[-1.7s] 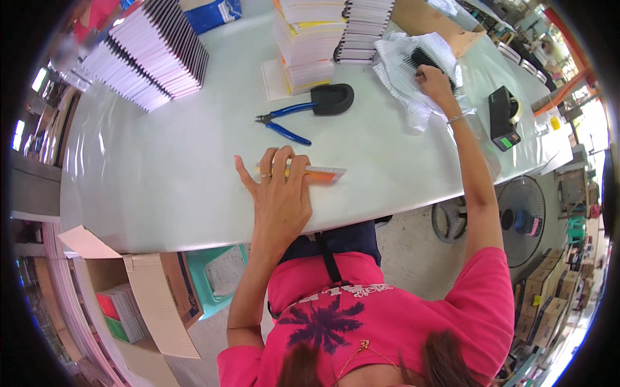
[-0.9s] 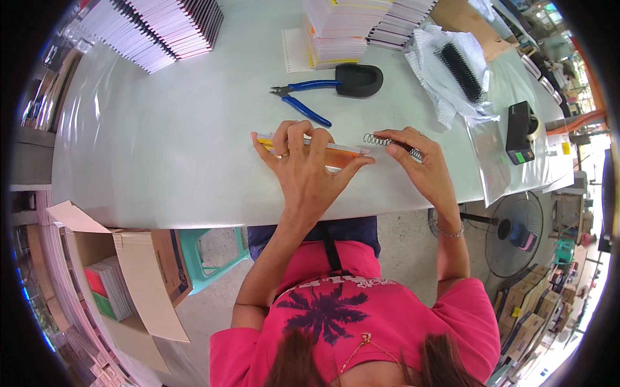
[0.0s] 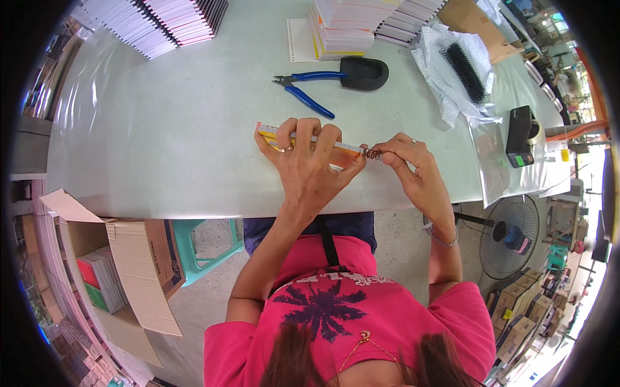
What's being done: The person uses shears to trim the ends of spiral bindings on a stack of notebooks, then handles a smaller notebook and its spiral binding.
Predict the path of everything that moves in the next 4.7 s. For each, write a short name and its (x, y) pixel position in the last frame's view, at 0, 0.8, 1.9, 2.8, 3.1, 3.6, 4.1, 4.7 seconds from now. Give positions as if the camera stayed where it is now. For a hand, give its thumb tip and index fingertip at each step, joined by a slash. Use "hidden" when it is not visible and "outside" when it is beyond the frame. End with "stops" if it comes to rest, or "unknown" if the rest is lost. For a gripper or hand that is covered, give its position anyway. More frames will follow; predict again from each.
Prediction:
small yellow-orange notebook: (314, 146) (309, 145) (289, 141) (300, 143) (308, 140) (304, 145) (300, 143) (309, 146)
black spiral coil: (380, 155) (395, 148) (360, 163) (376, 180) (372, 177) (366, 172) (357, 168) (346, 163)
black rounded rubber pad: (364, 74) (364, 74) (356, 141) (366, 156) (359, 139) (358, 144) (345, 158) (343, 139)
left hand: (354, 153)/(335, 140) (342, 150)/(302, 123) (314, 156)/(274, 126) (325, 158)/(275, 112) (323, 158)/(273, 113) (324, 159)/(277, 113) (317, 157)/(281, 113) (319, 161)/(287, 114)
right hand: (377, 162)/(374, 149) (365, 146)/(363, 143) (356, 153)/(353, 129) (377, 181)/(357, 151) (379, 187)/(357, 153) (368, 168)/(356, 143) (363, 201)/(345, 163) (355, 165)/(343, 138)

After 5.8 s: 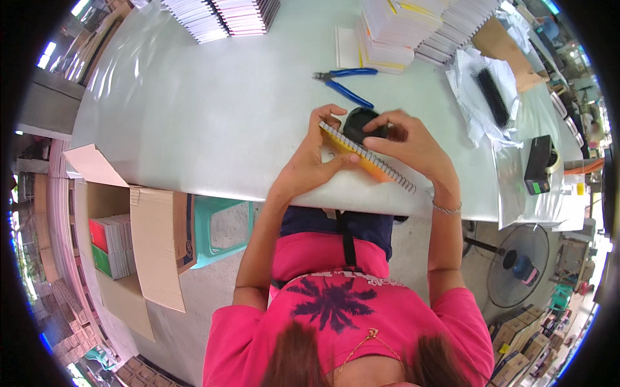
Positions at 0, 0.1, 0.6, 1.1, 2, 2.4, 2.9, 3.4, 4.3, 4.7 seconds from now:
small yellow-orange notebook: (355, 154) (357, 156) (341, 138) (339, 141) (340, 139) (264, 87) (209, 99) stops
small yellow-orange notebook: hidden hidden hidden hidden hidden hidden outside outside (321, 117) (314, 120)
black spiral coil: (369, 157) (370, 160) (344, 125) (345, 126) (339, 124) (246, 65) (196, 92) stops
blue-handled cutting pliers: (344, 82) (344, 82) (344, 82) (390, 67) (322, 187) (404, 132) (439, 130) stops
black rounded rubber pad: (364, 128) (371, 132) (453, 110) stops
left hand: (359, 162)/(342, 112) (360, 162)/(343, 111) (319, 133)/(310, 115) (314, 139)/(311, 126) (307, 151)/(310, 135) (233, 102)/(226, 94) (192, 105)/(173, 101) (199, 89)/(180, 76) (308, 118)/(332, 104) (350, 133)/(336, 114)
right hand: (368, 147)/(371, 133) (376, 151)/(374, 138) (355, 99)/(360, 70) (385, 101)/(394, 64) (320, 212)/(328, 173) (399, 151)/(411, 123) (507, 4)/outside outside (495, 91)/(498, 88) (494, 92)/(496, 88)

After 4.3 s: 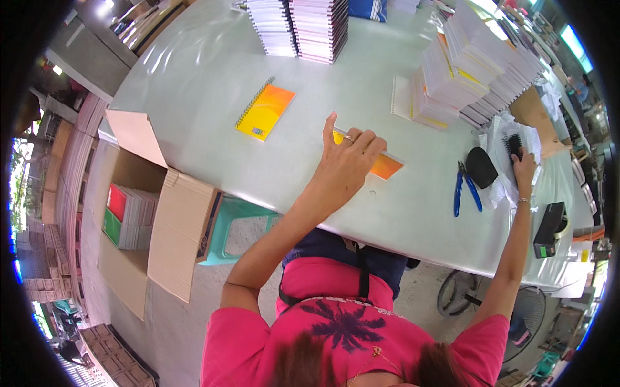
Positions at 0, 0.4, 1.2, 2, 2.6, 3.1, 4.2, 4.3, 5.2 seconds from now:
black spiral coil: hidden hidden hidden (429, 174) (414, 172) (433, 169) (425, 202) (426, 204) (415, 192)
black rounded rubber pad: (481, 167) (481, 167) (481, 167) (481, 167) (481, 167) (481, 167) (439, 165) (442, 165) (421, 170)
left hand: (356, 153)/(380, 145) (389, 174)/(381, 155) (408, 171)/(387, 153) (394, 171)/(383, 159) (393, 172)/(380, 158) (381, 160)/(373, 137) (389, 183)/(369, 149) (393, 184)/(370, 147) (381, 175)/(364, 144)
right hand: (519, 150)/(523, 147) (518, 150)/(521, 147) (478, 149)/(473, 139) (420, 175)/(420, 163) (407, 174)/(407, 167) (405, 164)/(409, 161) (429, 188)/(437, 164) (431, 190)/(436, 164) (414, 186)/(415, 167)

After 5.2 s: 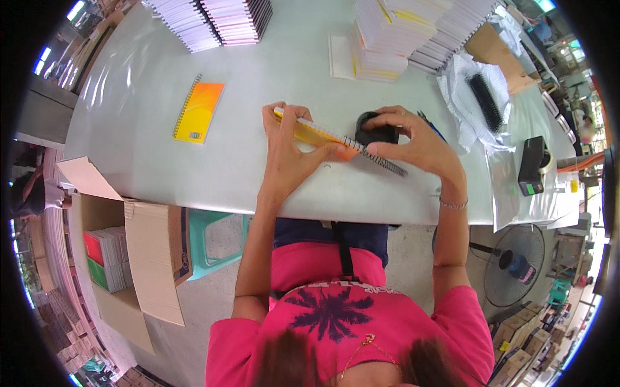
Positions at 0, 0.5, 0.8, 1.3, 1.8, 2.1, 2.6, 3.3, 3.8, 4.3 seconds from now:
small yellow-orange notebook: (315, 134) (315, 138) (317, 142) (313, 134) (320, 138) (324, 134) (323, 136) (323, 138) (336, 141) (343, 143)
black spiral coil: (375, 157) (376, 168) (383, 171) (373, 155) (367, 149) (361, 140) (347, 135) (339, 135) (349, 130) (349, 121)
blue-handled cutting pliers: (430, 127) (430, 127) (430, 127) (430, 127) (430, 127) (430, 127) (430, 127) (430, 127) (430, 127) (424, 147)
black rounded rubber pad: (377, 132) (373, 140) (373, 143) (359, 119) (365, 128) (358, 116) (355, 110) (340, 118) (358, 95) (358, 95)
left hand: (334, 146)/(307, 117) (336, 150)/(307, 120) (334, 151)/(305, 120) (328, 143)/(303, 115) (319, 137)/(293, 98) (320, 136)/(298, 98) (318, 138)/(298, 103) (317, 134)/(300, 102) (312, 131)/(305, 113) (314, 139)/(309, 131)
right hand: (372, 152)/(370, 130) (371, 152)/(363, 136) (366, 146)/(359, 131) (356, 133)/(355, 121) (356, 138)/(354, 123) (345, 130)/(351, 118) (341, 126)/(344, 115) (334, 115)/(330, 116) (393, 114)/(406, 95) (409, 161)/(422, 133)

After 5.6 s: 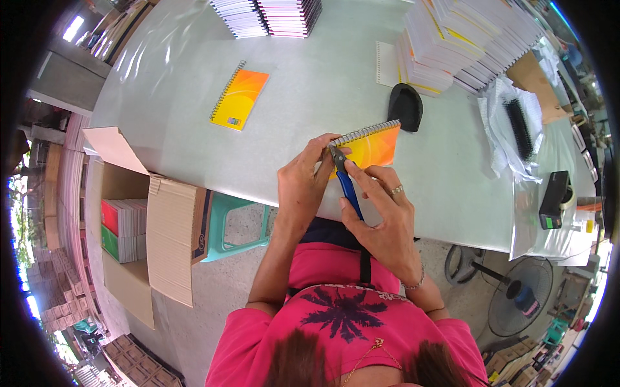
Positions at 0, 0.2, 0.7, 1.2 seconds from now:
small yellow-orange notebook: (366, 151) (367, 146) (360, 145) (256, 94)
black spiral coil: (366, 132) (364, 128) (359, 128) (265, 69)
blue-handled cutting pliers: (346, 181) (346, 177) (349, 188) (465, 162)
left hand: (330, 153)/(334, 136) (328, 153)/(332, 133) (326, 157)/(329, 137) (222, 81)/(229, 62)
right hand: (346, 204)/(351, 163) (346, 202)/(351, 160) (349, 209)/(346, 171) (457, 167)/(463, 148)

